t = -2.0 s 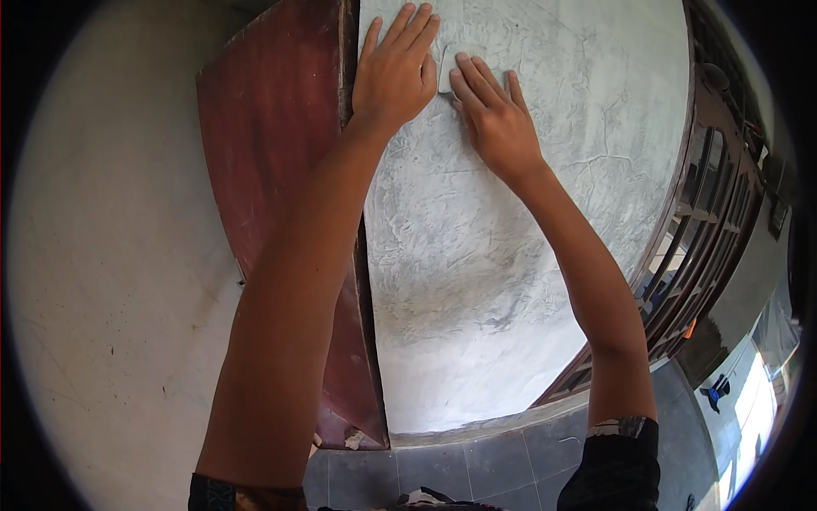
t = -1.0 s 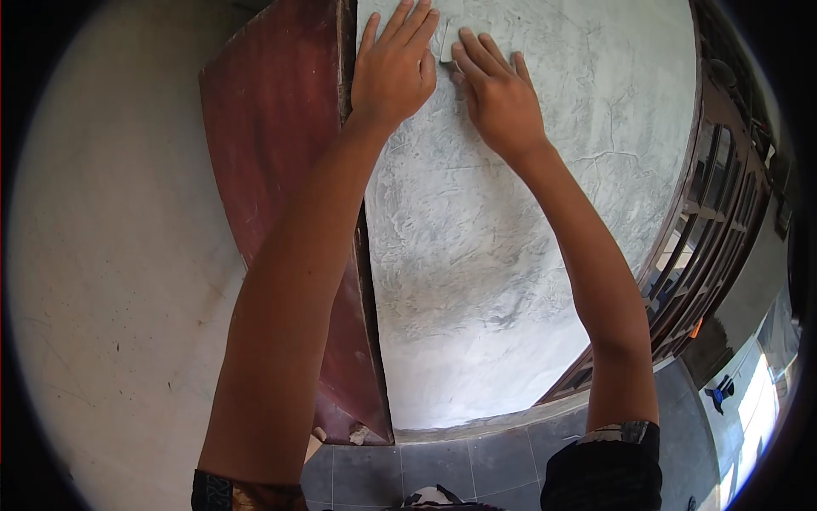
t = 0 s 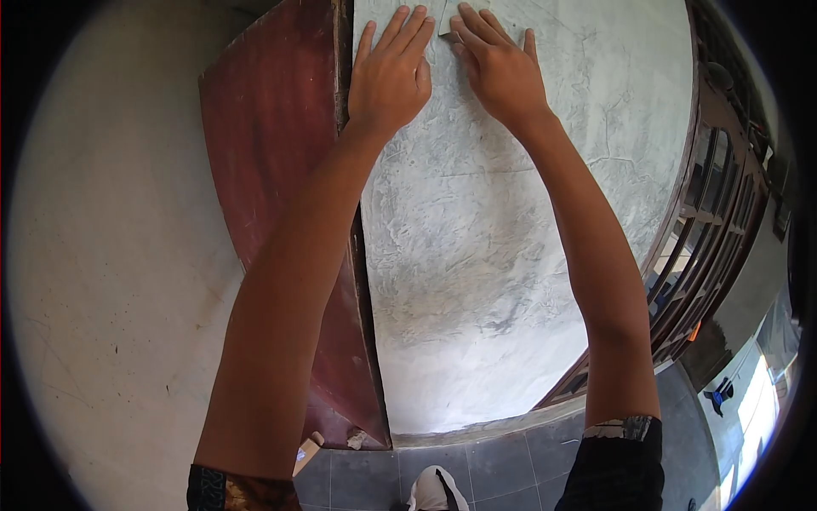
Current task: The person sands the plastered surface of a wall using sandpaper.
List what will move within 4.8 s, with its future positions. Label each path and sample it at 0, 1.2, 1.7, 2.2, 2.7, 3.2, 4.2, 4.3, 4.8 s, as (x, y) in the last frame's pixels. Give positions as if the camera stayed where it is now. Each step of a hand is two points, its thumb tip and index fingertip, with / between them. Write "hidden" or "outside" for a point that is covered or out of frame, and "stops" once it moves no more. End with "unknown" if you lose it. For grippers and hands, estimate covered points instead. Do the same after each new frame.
pale grey sandpaper piece: (460, 18) (457, 17) (462, 63) (466, 100) (457, 29) (460, 26) (461, 60) (458, 22) (460, 59)
right hand: (461, 47)/(455, 21) (460, 51)/(450, 25) (460, 98)/(452, 69) (465, 133)/(457, 109) (458, 58)/(453, 35) (466, 55)/(452, 28) (466, 92)/(451, 63) (460, 54)/(447, 26) (461, 93)/(451, 66)

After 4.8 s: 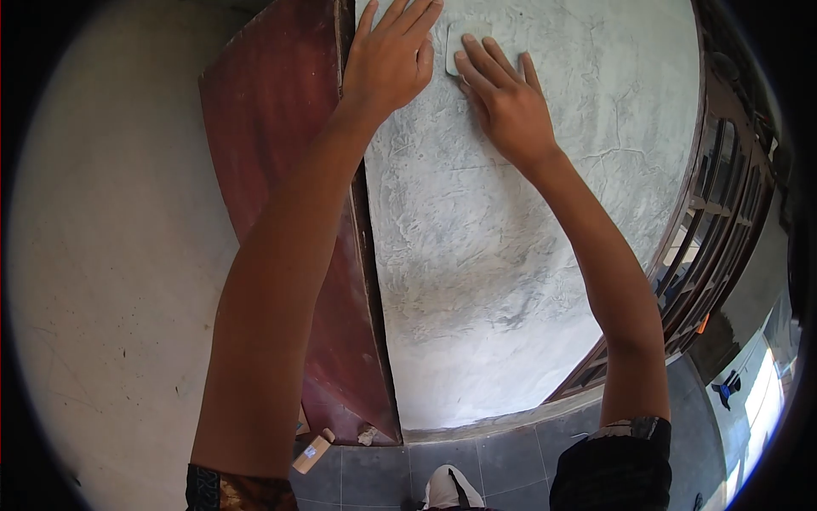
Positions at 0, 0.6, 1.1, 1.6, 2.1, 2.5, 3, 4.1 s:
pale grey sandpaper piece: (467, 49) (466, 30) (464, 19) (463, 81) (461, 72) (462, 64) (461, 16) (468, 33)
right hand: (469, 84)/(458, 56) (471, 63)/(461, 37) (467, 51)/(455, 22) (461, 120)/(452, 90) (468, 107)/(454, 80) (465, 102)/(455, 75) (471, 43)/(452, 16) (465, 65)/(460, 37)

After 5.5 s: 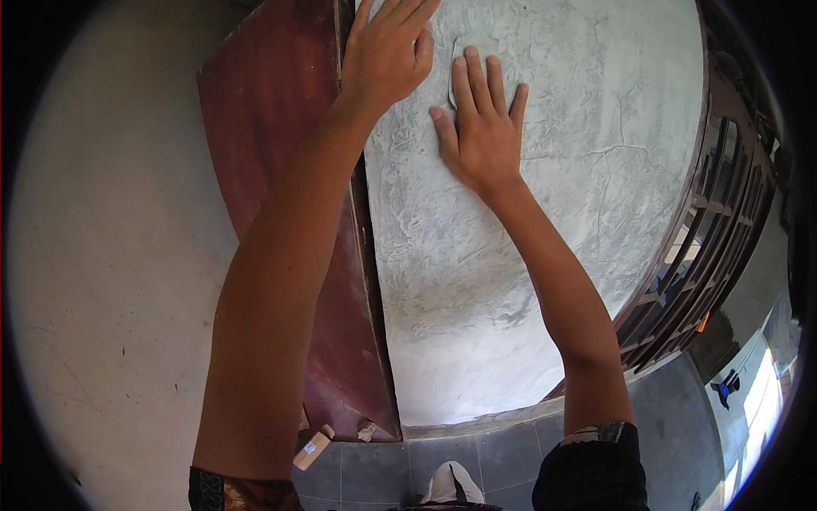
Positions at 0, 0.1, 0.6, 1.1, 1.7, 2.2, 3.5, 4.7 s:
pale grey sandpaper piece: (472, 70) (470, 84) (479, 18) (475, 27) (473, 50) (473, 15) (472, 37) (475, 43)
right hand: (435, 109)/(457, 62) (432, 125)/(456, 73) (424, 66)/(470, 8) (438, 68)/(468, 18) (431, 101)/(463, 43) (434, 73)/(466, 17) (437, 80)/(463, 27) (437, 89)/(468, 33)

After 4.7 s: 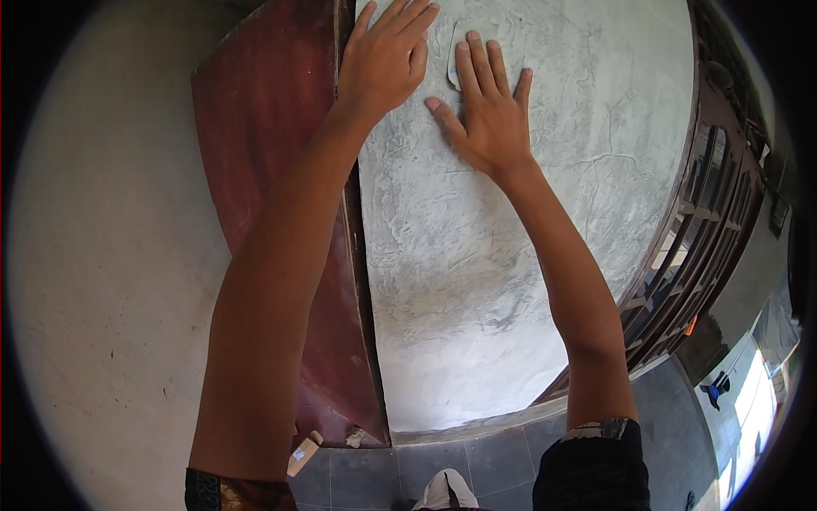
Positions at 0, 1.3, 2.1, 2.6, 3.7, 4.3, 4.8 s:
pale grey sandpaper piece: (471, 54) (464, 108) (469, 97) (471, 40) (465, 95) (472, 25) (469, 70)
right hand: (432, 98)/(465, 44) (424, 150)/(455, 93) (428, 146)/(461, 88) (431, 89)/(464, 30) (436, 124)/(445, 81) (443, 54)/(455, 18) (441, 98)/(452, 61)

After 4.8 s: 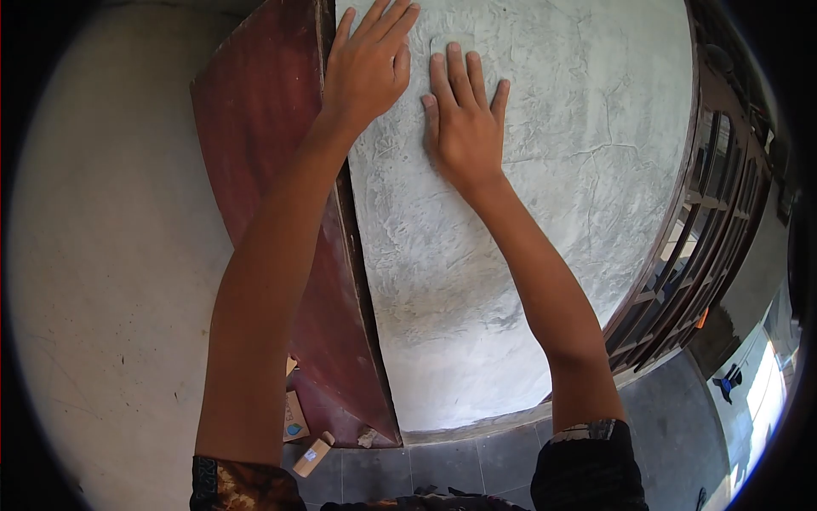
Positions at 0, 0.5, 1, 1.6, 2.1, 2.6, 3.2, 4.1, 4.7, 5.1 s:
pale grey sandpaper piece: (453, 65) (454, 81) (453, 23) (449, 101) (451, 57) (451, 21) (456, 82) (450, 21) (447, 94) (444, 100)
right hand: (427, 95)/(435, 57) (425, 110)/(433, 72) (425, 49)/(437, 13) (423, 133)/(430, 94) (424, 89)/(435, 49) (425, 45)/(435, 11) (429, 108)/(439, 69) (425, 45)/(433, 7) (427, 117)/(433, 79) (424, 130)/(431, 92)

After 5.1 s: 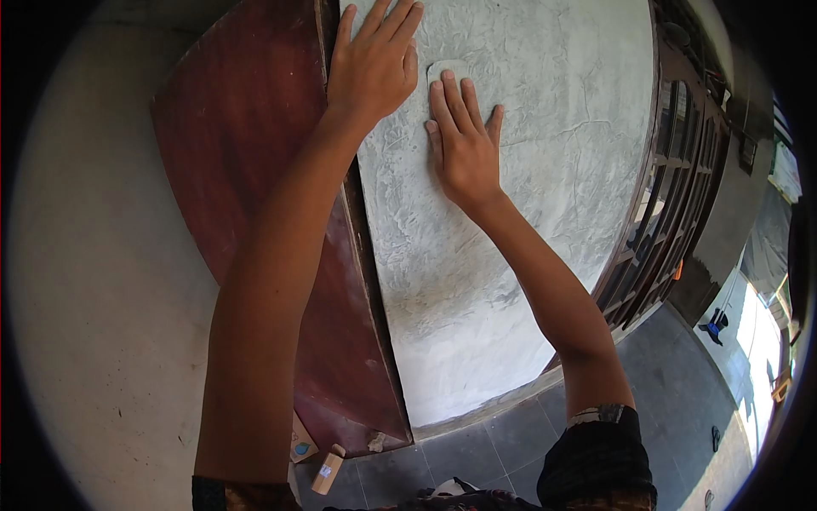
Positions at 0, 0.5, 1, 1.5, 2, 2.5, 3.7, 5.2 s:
pale grey sandpaper piece: (448, 89) (456, 25) (457, 31) (447, 99) (459, 33) (462, 16) (459, 32) (454, 19)
right hand: (430, 119)/(435, 82) (433, 48)/(443, 12) (434, 53)/(443, 17) (423, 132)/(431, 91) (442, 59)/(447, 22) (442, 38)/(449, 4) (437, 60)/(446, 24) (434, 45)/(440, 11)

